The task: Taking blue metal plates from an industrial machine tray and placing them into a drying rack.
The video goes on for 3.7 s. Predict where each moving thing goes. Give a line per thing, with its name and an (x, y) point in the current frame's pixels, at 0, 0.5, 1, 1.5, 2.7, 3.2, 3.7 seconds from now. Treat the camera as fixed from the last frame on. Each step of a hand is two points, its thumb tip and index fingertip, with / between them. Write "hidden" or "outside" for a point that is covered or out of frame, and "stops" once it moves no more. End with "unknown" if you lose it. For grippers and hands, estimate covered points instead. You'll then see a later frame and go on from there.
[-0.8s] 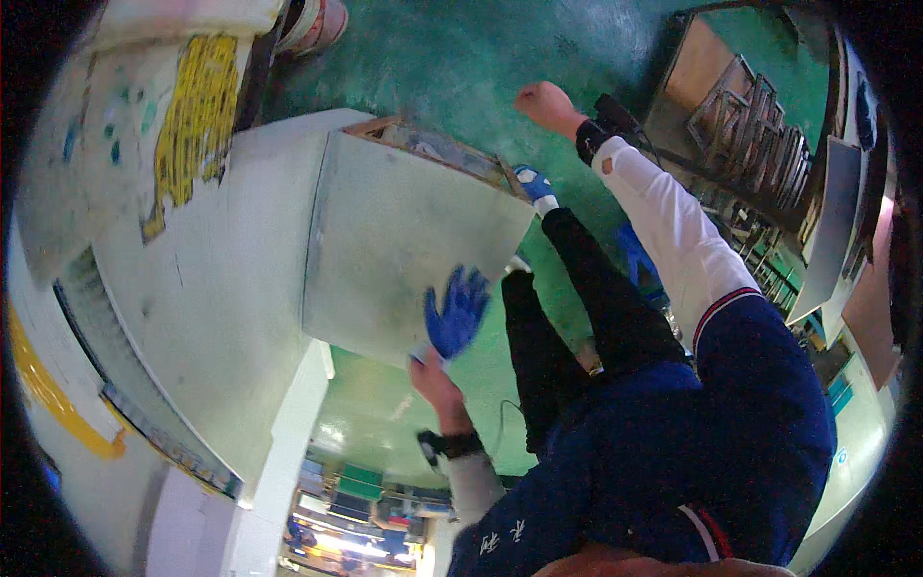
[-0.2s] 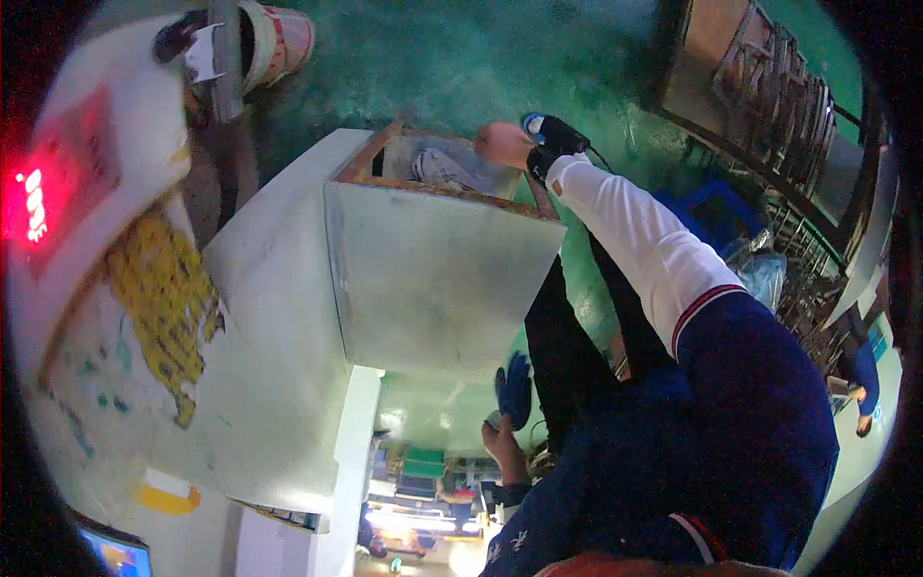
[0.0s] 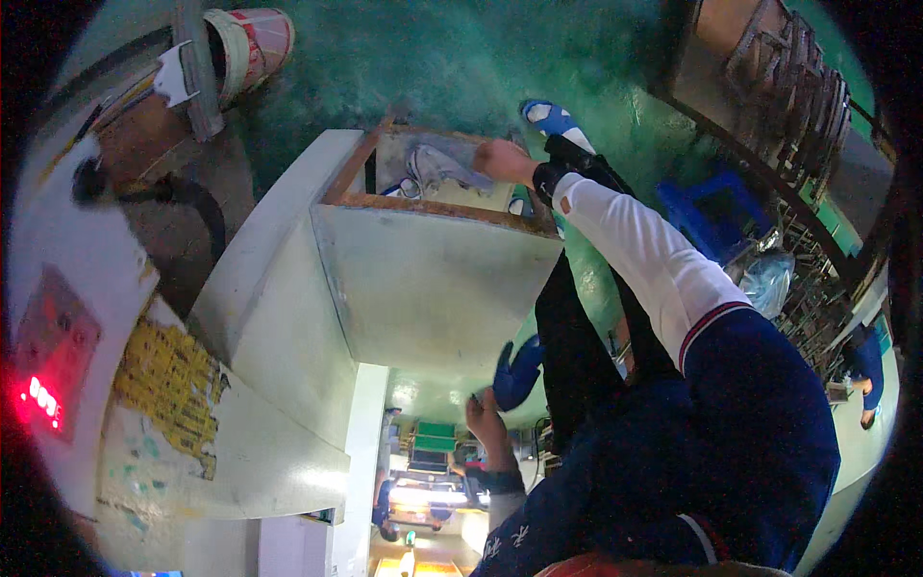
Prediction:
blue-coated white work glove: (515, 376) (465, 304) (472, 303) (462, 308) (564, 312) hidden hidden
blue-coated white work glove: (404, 189) (404, 189) (404, 189) (382, 219) (502, 322) (513, 460) (508, 473)
left hand: (489, 392)/(487, 391) (450, 277)/(420, 277) (455, 279)/(431, 282) (453, 292)/(424, 298) (552, 296)/(545, 298) (523, 436)/(521, 420) (507, 448)/(508, 440)
right hand: (476, 169)/(479, 166) (452, 201)/(451, 194) (429, 213)/(420, 194) (419, 251)/(411, 235) (526, 265)/(516, 262) (514, 429)/(519, 422) (509, 456)/(503, 453)

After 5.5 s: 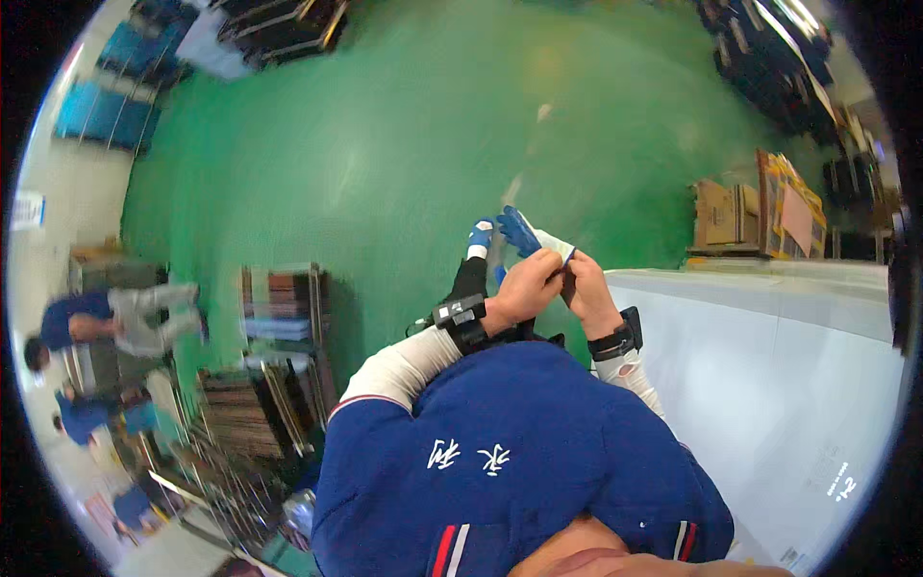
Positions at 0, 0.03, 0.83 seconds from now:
blue-coated white work glove: (531, 238) (536, 230) (641, 143)
left hand: (560, 278)/(555, 272) (565, 270)/(560, 264) (657, 181)/(650, 178)
right hand: (566, 259)/(554, 246) (570, 250)/(557, 235) (661, 157)/(647, 147)

